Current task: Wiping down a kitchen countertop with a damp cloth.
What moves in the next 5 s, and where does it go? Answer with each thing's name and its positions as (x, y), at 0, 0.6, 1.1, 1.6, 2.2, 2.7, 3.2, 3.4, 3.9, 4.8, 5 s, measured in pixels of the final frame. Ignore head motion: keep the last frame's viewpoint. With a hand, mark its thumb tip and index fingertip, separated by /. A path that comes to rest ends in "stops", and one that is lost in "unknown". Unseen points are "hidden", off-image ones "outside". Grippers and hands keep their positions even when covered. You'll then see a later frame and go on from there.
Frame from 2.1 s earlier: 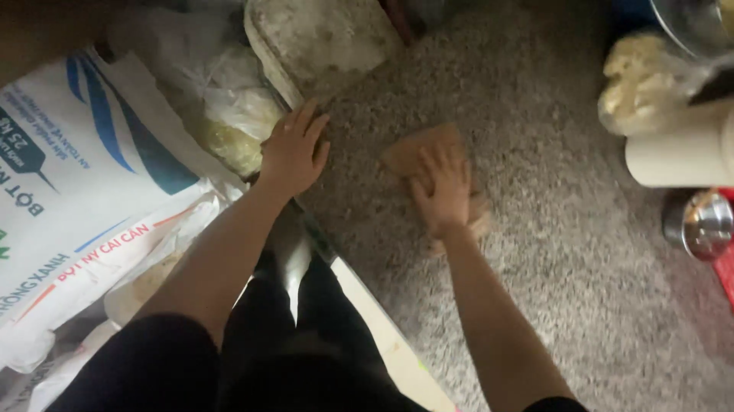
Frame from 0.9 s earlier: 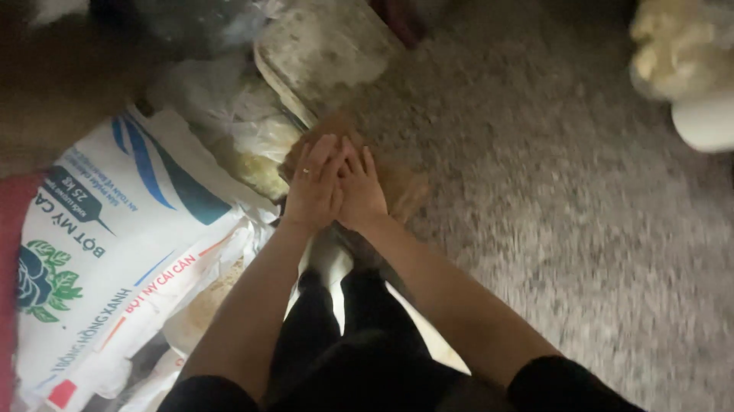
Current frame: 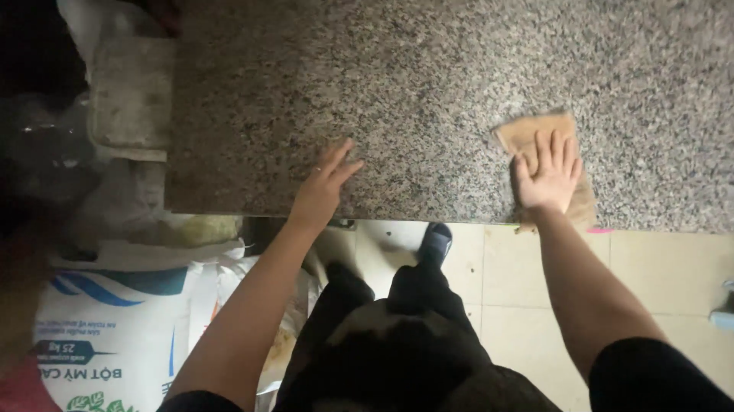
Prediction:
tan cleaning cloth: (550, 166) (625, 83) (654, 29) (663, 11) (632, 168) outside outside outside (682, 93) outside outside
left hand: (341, 177)/(359, 158) (439, 99)/(437, 70) (459, 71)/(448, 46) (457, 74)/(448, 47) (456, 75)/(447, 50) (563, 59)/(556, 38) (612, 69)/(601, 44) (616, 66)/(604, 43) (613, 68)/(605, 40) (607, 65)/(594, 41) (608, 66)/(593, 43)
right hand: (513, 159)/(536, 133) (595, 70)/(615, 48) (628, 3)/outside (634, 0)/outside (598, 172)/(625, 144) (729, 167)/outside outside outside (662, 82)/(661, 71) outside outside

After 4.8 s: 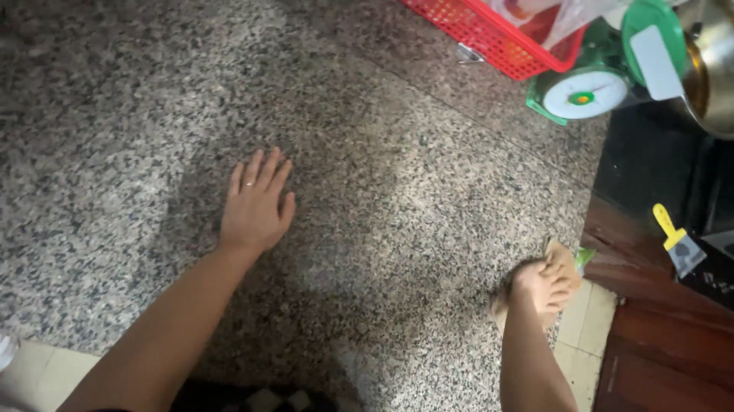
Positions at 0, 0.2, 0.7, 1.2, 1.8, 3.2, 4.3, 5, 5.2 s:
tan cleaning cloth: (541, 284) (494, 216) (358, 135) (562, 234) (510, 354) (510, 192) (316, 352) (369, 172) (379, 128)
left hand: (291, 196)/(288, 163) (290, 198)/(286, 164) (288, 201)/(289, 168) (292, 195)/(289, 165) (295, 198)/(294, 167) (290, 197)/(292, 163) (137, 217)/(128, 177) (129, 213)/(122, 174) (128, 214)/(119, 174)
right hand: (549, 257)/(569, 259) (500, 184)/(504, 182) (336, 142)/(339, 108) (552, 219)/(574, 212) (498, 336)/(525, 334) (485, 169)/(502, 153) (274, 343)/(290, 310) (337, 163)/(348, 134) (348, 118)/(358, 91)

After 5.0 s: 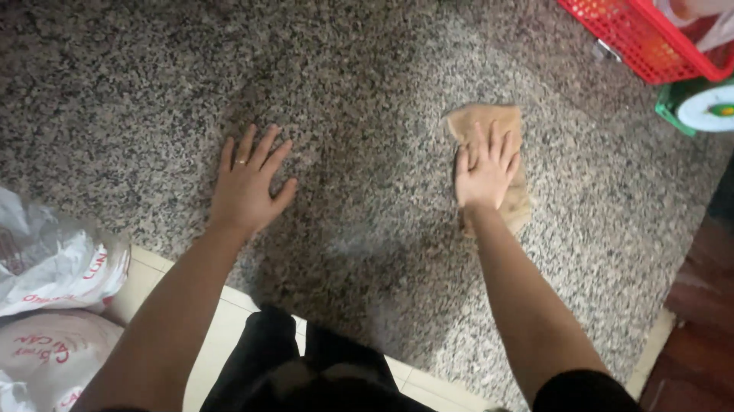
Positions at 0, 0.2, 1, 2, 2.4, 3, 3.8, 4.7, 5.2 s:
tan cleaning cloth: (491, 164) (505, 122) (427, 182) (271, 229) (317, 124) outside (155, 132) outside (302, 192)
left hand: (293, 179)/(289, 144) (291, 180)/(287, 144) (289, 186)/(284, 147) (131, 102)/(119, 65) (124, 73)/(117, 36) (126, 80)/(120, 36) (86, 62)/(90, 32) outside outside
right hand: (460, 151)/(475, 125) (475, 109)/(489, 82) (387, 181)/(393, 148) (239, 239)/(235, 204) (285, 132)/(284, 92) outside (132, 152)/(106, 129) outside (294, 163)/(338, 172)

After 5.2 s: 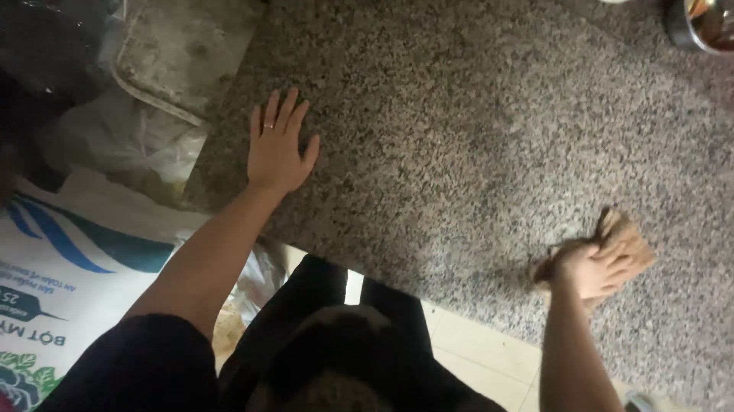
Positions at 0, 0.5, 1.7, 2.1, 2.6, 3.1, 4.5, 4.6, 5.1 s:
tan cleaning cloth: (599, 259) (332, 206) (710, 372) outside outside outside outside outside outside
left hand: (316, 137)/(304, 104) (291, 137)/(282, 110) (553, 280)/(560, 250) (556, 275)/(565, 244) (679, 265)/(687, 239) outside outside outside (682, 300)/(678, 270)
right hand: (601, 238)/(628, 239) (299, 216)/(302, 189) (703, 356)/(726, 353) outside outside outside outside outside outside

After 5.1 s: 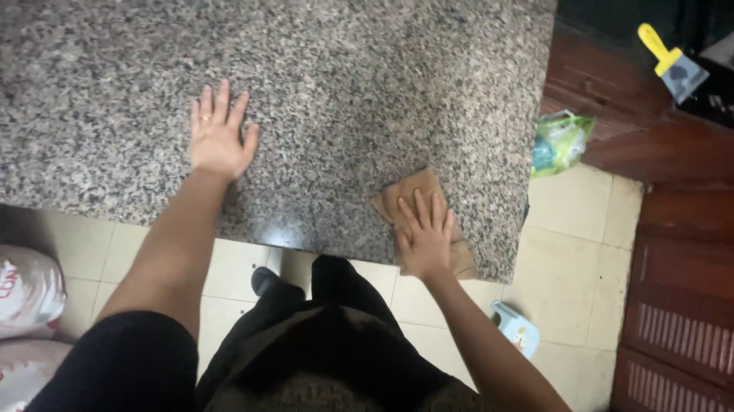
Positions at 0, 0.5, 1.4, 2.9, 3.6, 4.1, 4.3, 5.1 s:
tan cleaning cloth: (424, 222) (446, 95) (386, 108) outside (241, 209) (215, 159) (220, 103) outside
left hand: (255, 128)/(243, 93) (256, 130)/(245, 94) (254, 132)/(243, 96) (248, 126)/(241, 93) (161, 126)/(146, 85) (85, 96)/(75, 59) (76, 68)/(66, 35) (61, 60)/(52, 24)
right hand: (398, 230)/(401, 199) (421, 98)/(422, 66) (358, 116)/(355, 88) outside (216, 236)/(196, 197) (192, 177)/(169, 142) (197, 121)/(177, 83) outside

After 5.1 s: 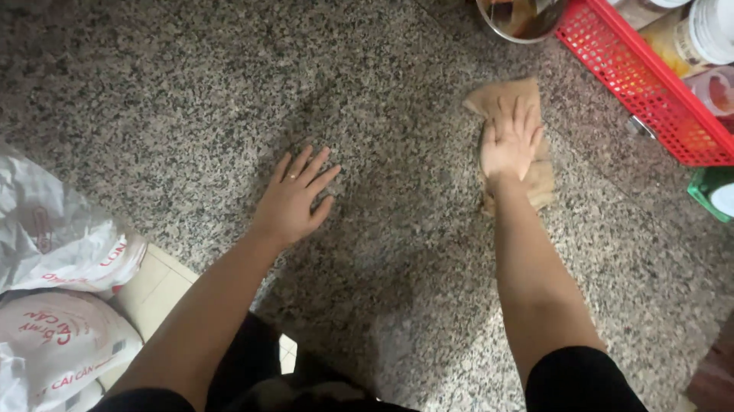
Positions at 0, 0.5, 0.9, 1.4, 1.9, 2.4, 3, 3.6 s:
tan cleaning cloth: (512, 142) (351, 276) (282, 289) (332, 189) (413, 84) (376, 96) (169, 227) (271, 64)
left hand: (330, 200)/(338, 169) (309, 194)/(319, 169) (201, 156)/(215, 132) (195, 143)/(208, 112) (195, 139)/(210, 107) (189, 137)/(206, 110) (116, 106)/(134, 76) (80, 53)/(95, 21)
right hand: (485, 128)/(496, 105) (319, 281)/(317, 244) (251, 294)/(244, 257) (306, 190)/(308, 151) (387, 73)/(392, 41) (343, 91)/(351, 67) (126, 234)/(123, 192) (241, 53)/(251, 19)

